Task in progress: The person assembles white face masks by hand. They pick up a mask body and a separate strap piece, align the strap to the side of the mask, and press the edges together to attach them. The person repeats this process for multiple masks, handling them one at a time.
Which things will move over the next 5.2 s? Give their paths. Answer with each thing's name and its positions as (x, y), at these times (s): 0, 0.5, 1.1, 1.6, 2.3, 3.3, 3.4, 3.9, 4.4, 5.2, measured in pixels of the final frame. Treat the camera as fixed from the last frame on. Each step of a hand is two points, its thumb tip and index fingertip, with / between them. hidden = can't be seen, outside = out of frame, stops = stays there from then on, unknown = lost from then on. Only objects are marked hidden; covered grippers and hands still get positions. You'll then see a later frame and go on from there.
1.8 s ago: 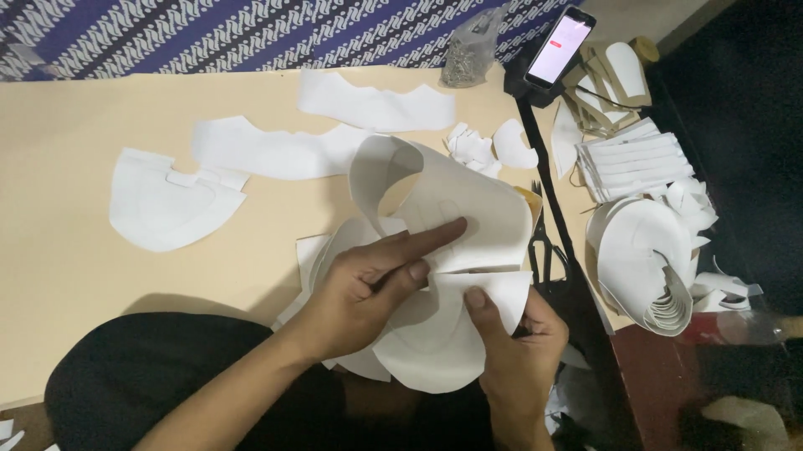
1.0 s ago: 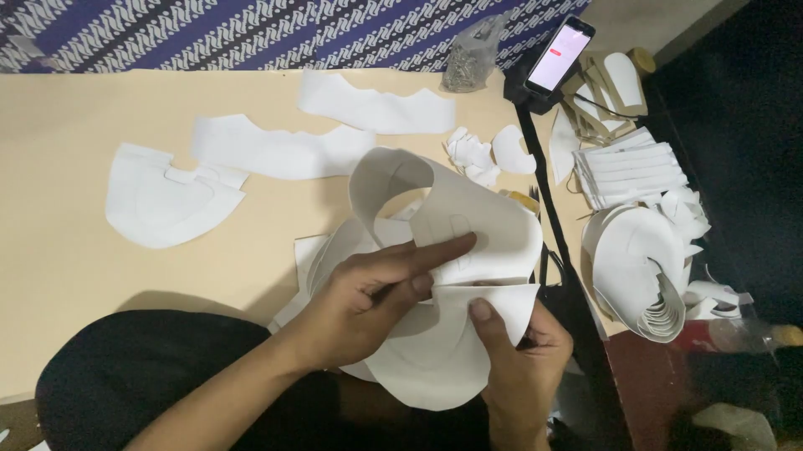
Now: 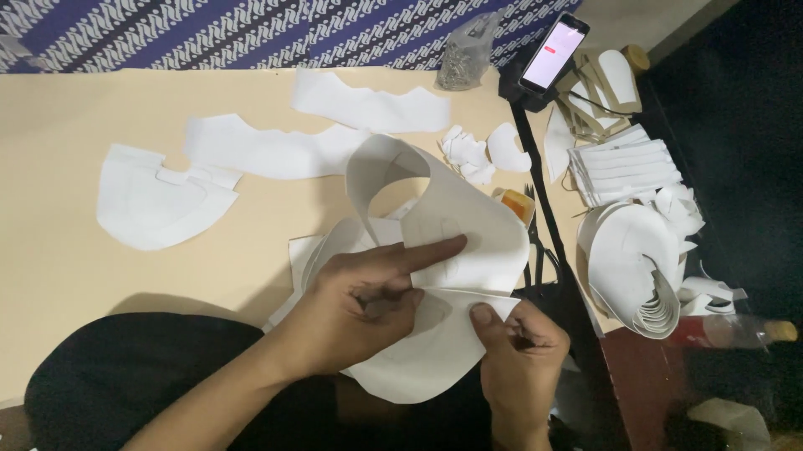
white mask with looped strap: (445, 267) (445, 268) (437, 286) (447, 280) (462, 287) (452, 265) (453, 261) (443, 257) (423, 287) (641, 271)
left hand: (420, 298)/(459, 245) (419, 297)/(457, 253) (415, 280)/(417, 192) (424, 277)/(415, 288) (415, 281)/(415, 299) (398, 304)/(418, 266) (409, 300)/(420, 270) (413, 305)/(424, 252) (411, 231)/(410, 227) (415, 257)/(427, 258)
right hand: (477, 308)/(482, 326) (471, 306)/(473, 319) (430, 295)/(444, 286) (426, 295)/(442, 254) (467, 346)/(461, 317) (486, 312)/(487, 256) (499, 298)/(489, 259) (464, 304)/(474, 255) (457, 319)/(481, 268) (636, 315)/(637, 304)

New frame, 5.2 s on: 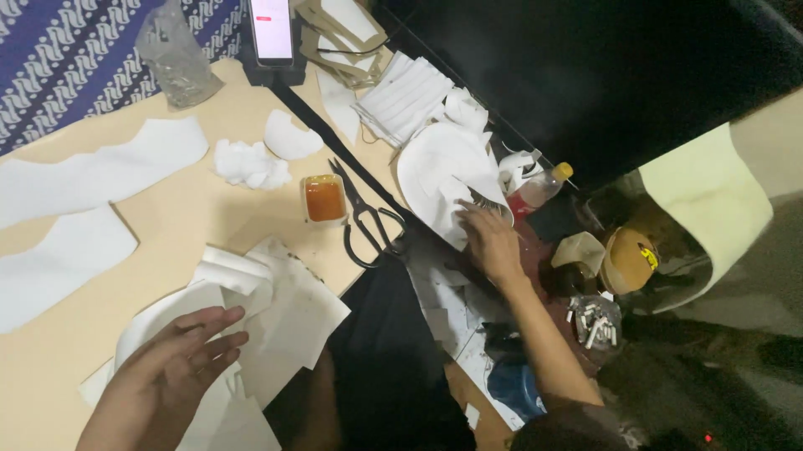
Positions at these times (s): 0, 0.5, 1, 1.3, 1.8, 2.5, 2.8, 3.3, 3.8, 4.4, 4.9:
rounded white mask body: outside outside outside outside outside outside outside outside (320, 304) (326, 255) (263, 239)
long white scalloped strap piece: (100, 173) (100, 173) (100, 173) (106, 168) outside (42, 428) (42, 428) (42, 428) (95, 370) (95, 360) (190, 397)
left hand: (199, 326)/(223, 312) (175, 306)/(191, 286) outside (36, 192)/outside outside outside outside outside (214, 312)/(176, 282) (90, 312)/(58, 312) (169, 376)/(161, 360)
right hand: (465, 224)/(460, 215) (438, 215)/(461, 188) (389, 214)/(415, 177) (363, 269)/(368, 222) (350, 295)/(352, 262) (314, 342)/(304, 327) (310, 353)/(302, 336) (298, 322)/(269, 355) (315, 349)/(334, 300) (353, 290)/(336, 284) (248, 323)/(281, 248)

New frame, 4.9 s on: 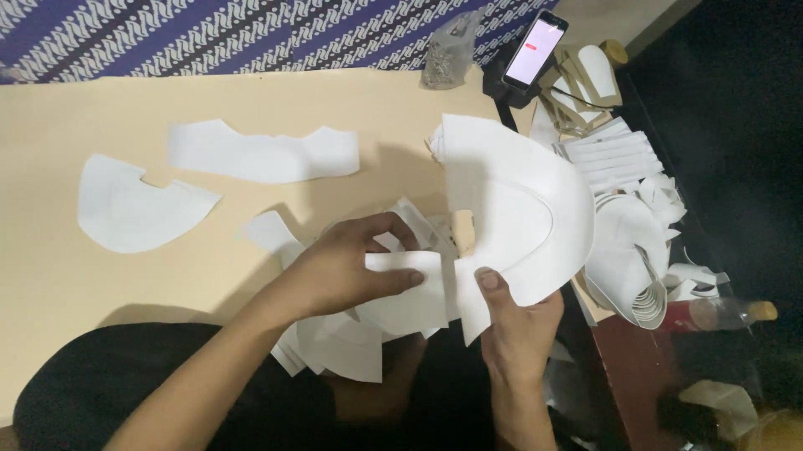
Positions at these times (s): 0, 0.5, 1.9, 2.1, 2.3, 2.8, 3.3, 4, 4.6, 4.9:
rounded white mask body: (521, 215) (502, 216) (455, 220) (455, 217) (456, 212) (455, 185) (431, 181) (462, 278) (403, 383) (437, 367)
long white scalloped strap piece: (395, 298) (392, 306) (391, 302) (390, 305) (389, 303) (383, 258) (376, 242) (387, 344) (292, 305) (402, 290)
left hand: (417, 274)/(407, 260) (413, 277)/(421, 267) (413, 255)/(409, 254) (412, 248)/(407, 254) (412, 246)/(408, 254) (413, 276)/(397, 275) (413, 242)/(408, 245) (409, 310)/(406, 304) (262, 226)/(275, 205) (352, 273)/(407, 273)
right hand: (484, 270)/(517, 229) (455, 273)/(497, 242) (425, 274)/(460, 229) (419, 287)/(453, 229) (425, 287)/(459, 228) (422, 285)/(450, 233) (418, 276)/(426, 249) (476, 311)/(460, 283) (413, 390)/(386, 374) (452, 323)/(453, 309)

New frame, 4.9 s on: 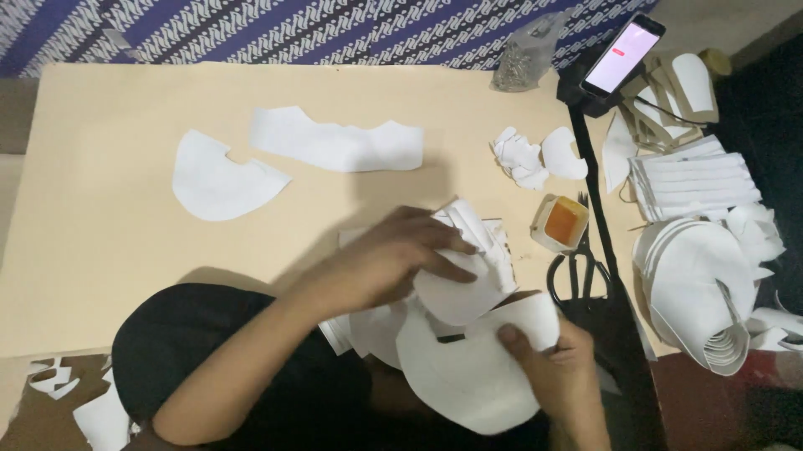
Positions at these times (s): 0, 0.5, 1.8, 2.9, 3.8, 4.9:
rounded white mask body: (483, 373) (498, 376) (484, 336) (469, 336) (446, 331) (511, 377)
long white scalloped strap piece: (454, 291) (464, 288) (477, 205) (490, 209) (516, 253) (549, 435)
left hand: (408, 267)/(464, 275) (461, 261)/(488, 255) (466, 273)/(504, 228) (465, 300)/(508, 240) (471, 275)/(486, 223) (471, 345)/(494, 338)
right hand: (501, 332)/(503, 318) (513, 303)/(497, 297) (507, 300)/(504, 296) (510, 305)/(512, 312) (479, 308)/(499, 264) (527, 381)/(543, 334)

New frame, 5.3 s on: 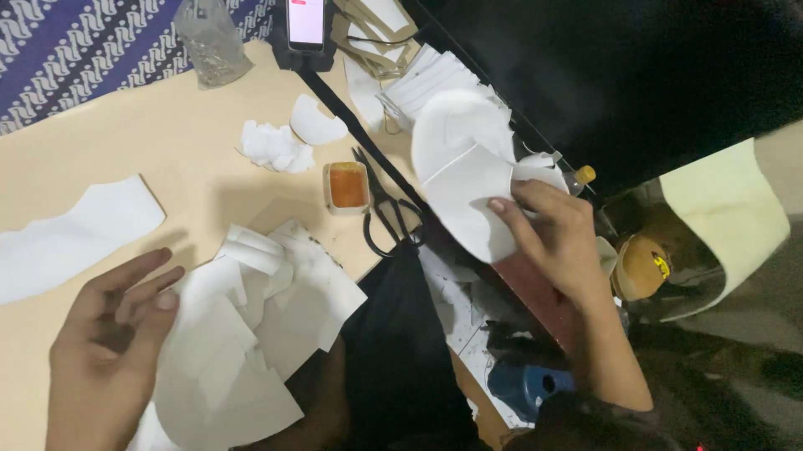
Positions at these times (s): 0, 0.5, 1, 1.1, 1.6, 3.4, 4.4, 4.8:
rounded white mask body: (459, 148) (475, 166) (459, 188) stops
pile of white cut pieces: (226, 357) (226, 357) (226, 357) (226, 357) (212, 352) (119, 359) stops
left hand: (174, 296)/(164, 261) (164, 288)/(166, 267) outside (22, 292)/(9, 292) (202, 359)/(130, 333) outside (88, 304)/(69, 305) outside
right hand: (494, 209)/(494, 205) (486, 211)/(501, 195) (480, 197)/(506, 166) (367, 212)/(375, 196) (225, 343)/(241, 291) (291, 268)/(280, 263) (312, 220)/(330, 190) (331, 216)/(336, 191)

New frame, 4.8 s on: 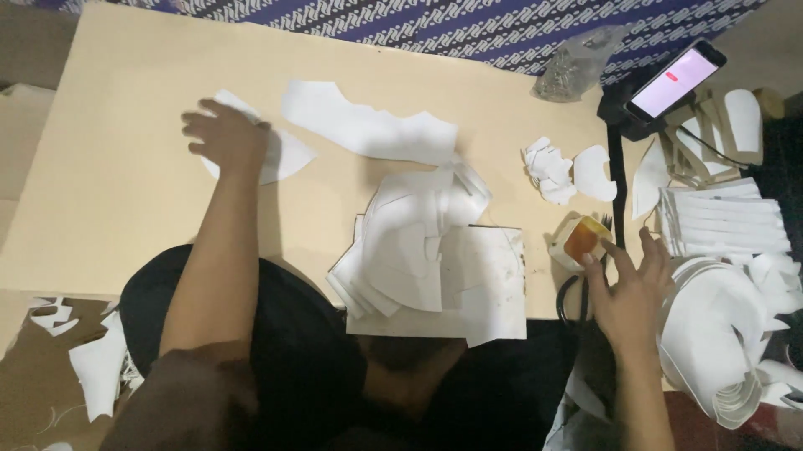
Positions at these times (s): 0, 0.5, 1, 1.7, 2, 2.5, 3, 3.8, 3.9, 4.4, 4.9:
rounded white mask body: (261, 148) (405, 156) (550, 294) (666, 293) (682, 268) (643, 256) (636, 258) (563, 244) (565, 241) (585, 219) (574, 235)
long white scalloped strap piece: (369, 128) (369, 128) (365, 124) (466, 137) (518, 303) (503, 300) (505, 308) (502, 308) (501, 309) (506, 299) (497, 292)
left hand: (268, 128)/(208, 111) (364, 155)/(376, 152) (434, 143)/(433, 105) (465, 110)/(469, 105) (527, 276)/(513, 272) (512, 276)/(522, 283) (513, 288)/(530, 291) (515, 259)/(506, 263) (514, 259)/(503, 265) (520, 249)/(503, 251) (519, 266)/(510, 256)
right hand: (588, 258)/(601, 242) (570, 256)/(497, 264) (530, 327)/(540, 294) (623, 325)/(612, 304) (591, 304)/(620, 285) (552, 293)/(588, 282) (547, 299)/(574, 284) (524, 306)/(537, 274) (526, 309)/(539, 273) (517, 301)/(541, 258) (519, 300)/(537, 264)

